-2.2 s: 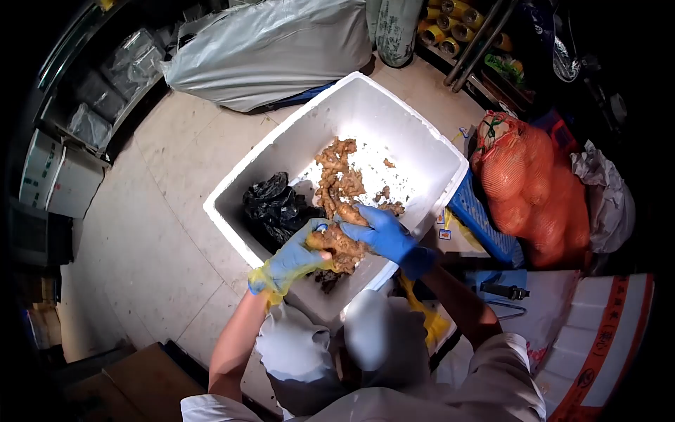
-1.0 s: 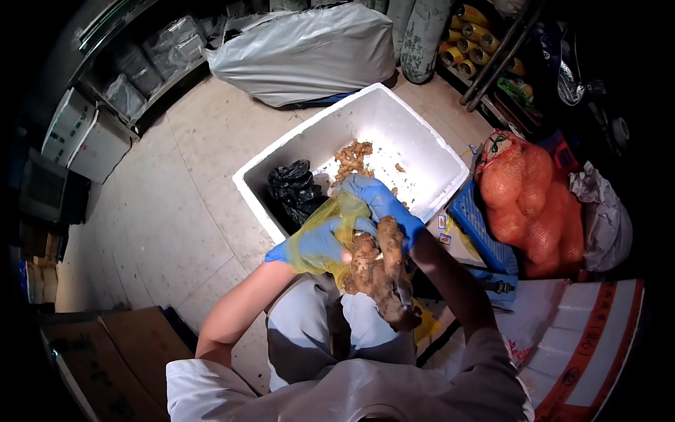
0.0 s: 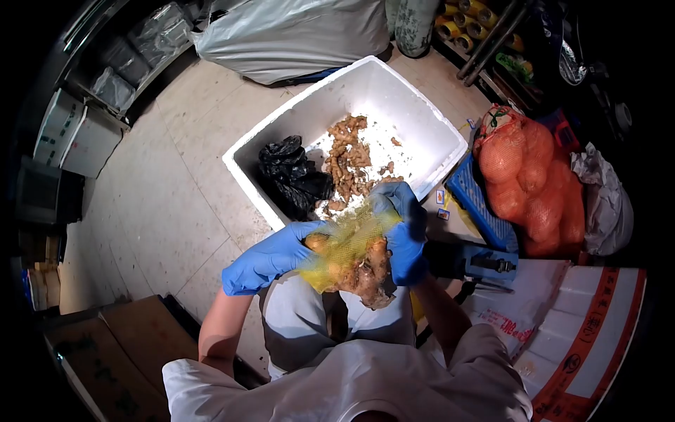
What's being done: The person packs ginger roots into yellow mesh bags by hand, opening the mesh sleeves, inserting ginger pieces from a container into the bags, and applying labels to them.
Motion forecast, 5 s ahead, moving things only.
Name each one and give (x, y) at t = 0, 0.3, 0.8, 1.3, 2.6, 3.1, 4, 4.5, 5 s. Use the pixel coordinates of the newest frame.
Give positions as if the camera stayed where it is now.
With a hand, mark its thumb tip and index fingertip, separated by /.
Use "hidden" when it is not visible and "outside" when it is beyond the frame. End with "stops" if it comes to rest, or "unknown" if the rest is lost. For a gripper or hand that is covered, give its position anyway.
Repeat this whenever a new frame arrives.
yellow mesh bag with label: (346, 245) (351, 249) (334, 194) (362, 204) (470, 254) (559, 367) (461, 261) (430, 289) (461, 284)
bunch of ginger roots: (353, 266) (354, 254) (323, 188) (344, 197) (453, 267) (548, 379) (466, 275) hidden hidden
left hand: (323, 265)/(341, 233) (335, 252)/(343, 225) (307, 194)/(300, 170) (315, 199)/(312, 175) (506, 225)/(506, 195) (625, 341)/(618, 271) (457, 181)/(480, 164) (443, 285)/(437, 275) (465, 269)/(465, 265)
right hand: (370, 205)/(380, 194) (405, 222)/(404, 204) (402, 227)/(387, 214) (495, 217)/(500, 194) (552, 190)/(542, 179) (536, 263)/(508, 212) (441, 296)/(456, 262) (511, 324)/(498, 317) (480, 294)/(485, 284)

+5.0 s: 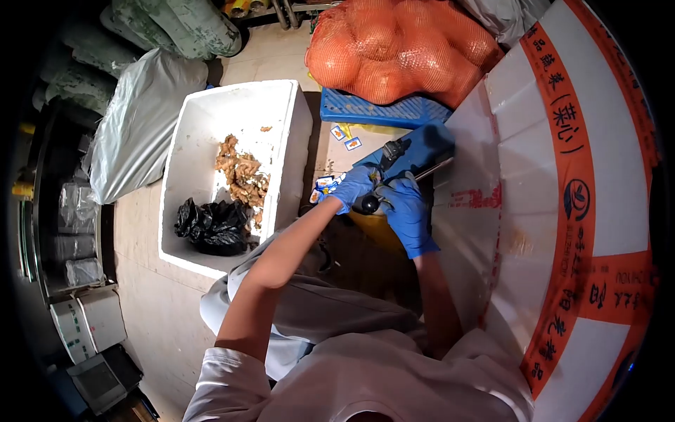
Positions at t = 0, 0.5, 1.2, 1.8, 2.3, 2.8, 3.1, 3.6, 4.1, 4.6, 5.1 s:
yellow mesh bag with label: (371, 203) (355, 194) (371, 170) (375, 207) (381, 271) (330, 276) (361, 251) (423, 298) hidden hidden hidden
bunch of ginger roots: hidden hidden hidden hidden (389, 286) (334, 297) (358, 264) (419, 304) hidden hidden hidden
bag sealer lever with black knob: (406, 184) (406, 184) (364, 230) (401, 189) stops
left hand: (375, 182)/(375, 178) (376, 169)/(366, 166) (369, 170)/(370, 164) (377, 215)/(380, 212) (357, 217)/(369, 218) (234, 202)/(281, 173) (341, 317)/(348, 203) (395, 311)/(408, 223) unknown
right hand: (387, 200)/(379, 188) (357, 206)/(359, 208) (319, 224)/(317, 220) (409, 203)/(420, 176) (385, 260)/(368, 249) (341, 259)/(340, 242) (386, 207)/(379, 195) (500, 211)/(497, 193) (526, 245)/(514, 222) (545, 238)/(526, 211) (465, 211)/(457, 202)

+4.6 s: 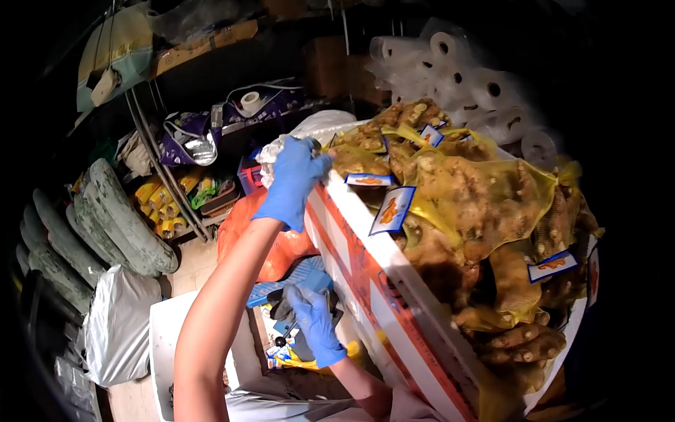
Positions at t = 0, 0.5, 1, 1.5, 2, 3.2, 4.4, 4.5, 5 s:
yellow mesh bag with label: hidden hidden hidden hidden (298, 358) (187, 367) (158, 362) (160, 357) (158, 363)
left hand: (326, 158)/(310, 151) (235, 323)/(239, 319) (197, 345)/(200, 342) (187, 343)/(191, 338) (190, 354)/(194, 350) (158, 357)/(162, 351) (151, 357)/(151, 358) (155, 357)/(155, 359) (146, 359)/(148, 358)
right hand: (289, 293)/(285, 290) (319, 311)/(315, 310) (282, 357)/(286, 355) (279, 357)/(282, 355) (290, 339)/(290, 335) (221, 373)/(214, 370) (151, 354)/(154, 355) (151, 346)/(153, 348) (149, 349)/(149, 350)

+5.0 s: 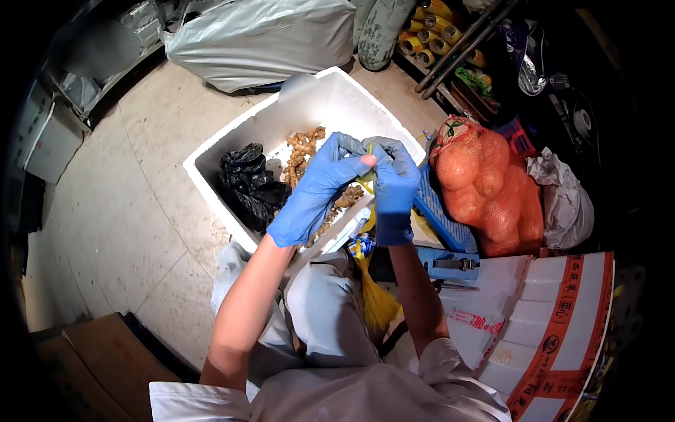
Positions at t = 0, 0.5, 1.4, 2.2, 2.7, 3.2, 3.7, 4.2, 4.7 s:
yellow mesh bag with label: (369, 179) (380, 193) (380, 210) (381, 221) (397, 217) (406, 204) (386, 206) (392, 204) (372, 206)
left hand: (369, 158)/(364, 153) (376, 177)/(370, 171) (387, 188)/(386, 187) (392, 202)/(393, 205) (397, 201)/(395, 204) (403, 221)/(401, 212) (391, 200)/(392, 194) (390, 187)/(389, 189) (359, 158)/(357, 165)
right hand: (380, 147)/(375, 143) (384, 150)/(382, 143) (398, 188)/(395, 197) (394, 207)/(395, 208) (416, 191)/(406, 192) (423, 173)/(414, 172) (394, 177)/(391, 170) (401, 193)/(397, 191) (406, 204)/(401, 199)

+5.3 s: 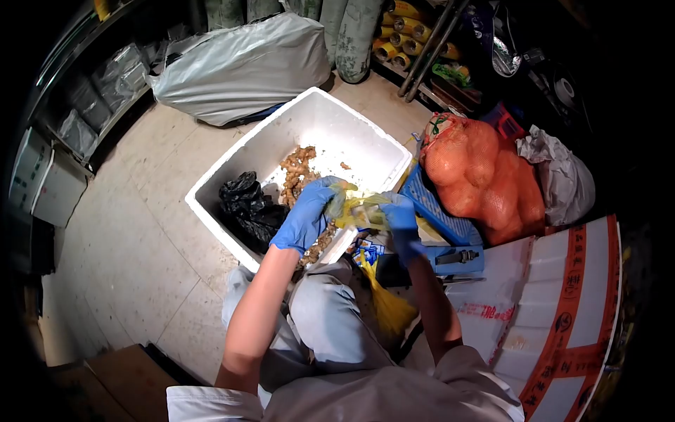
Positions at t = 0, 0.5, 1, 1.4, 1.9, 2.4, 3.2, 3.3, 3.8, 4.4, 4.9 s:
yellow mesh bag with label: (356, 209) (361, 213) (373, 221) (394, 234) (403, 241) (386, 215) (389, 228) (392, 231) (393, 243) (389, 274) (294, 192)
left hand: (341, 187)/(347, 185) (344, 184)/(346, 189) (360, 198)/(362, 194) (375, 218)/(371, 217) (405, 238)/(405, 233) (378, 205)/(387, 199) (378, 208)/(390, 211) (377, 212)/(390, 213) (382, 221)/(399, 223) (387, 283)/(402, 263) (304, 156)/(304, 144)
right hand: (375, 207)/(369, 198) (380, 209)/(372, 203) (392, 223)/(386, 213) (424, 241)/(415, 232) (411, 235)/(405, 230) (403, 212)/(397, 202) (395, 234)/(396, 209) (402, 234)/(401, 213) (411, 239)/(415, 213) (394, 250)/(389, 245) (334, 230)/(335, 219)

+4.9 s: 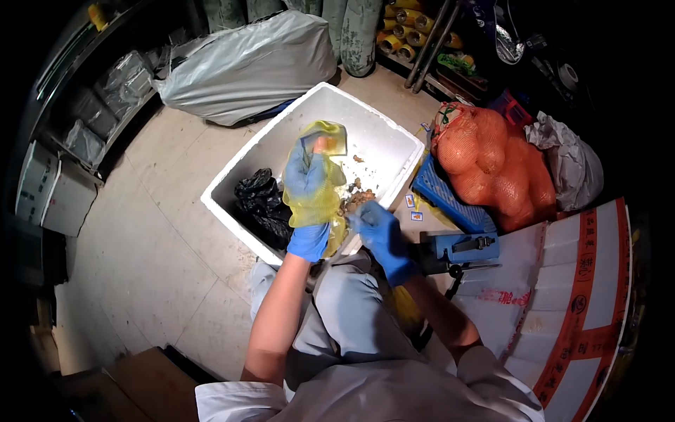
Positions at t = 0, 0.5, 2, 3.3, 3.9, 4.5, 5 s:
yellow mesh bag with label: (316, 185) (280, 209) (271, 196) (278, 194) (278, 183) (278, 186) (271, 181)
large knobby ginger root: hidden hidden (316, 164) (325, 151) (312, 143) (300, 161) (278, 149)
left hand: (329, 148)/(327, 137) (283, 158)/(288, 168) (277, 166)/(278, 162) (293, 175)/(291, 167) (295, 167)/(291, 156) (296, 171)/(294, 156) (264, 162)/(272, 154)
right hand: (356, 221)/(356, 210) (317, 282)/(311, 273) (316, 168)/(324, 167) (330, 152)/(331, 153) (321, 147)/(319, 143) (308, 159)/(308, 156) (322, 145)/(322, 148)

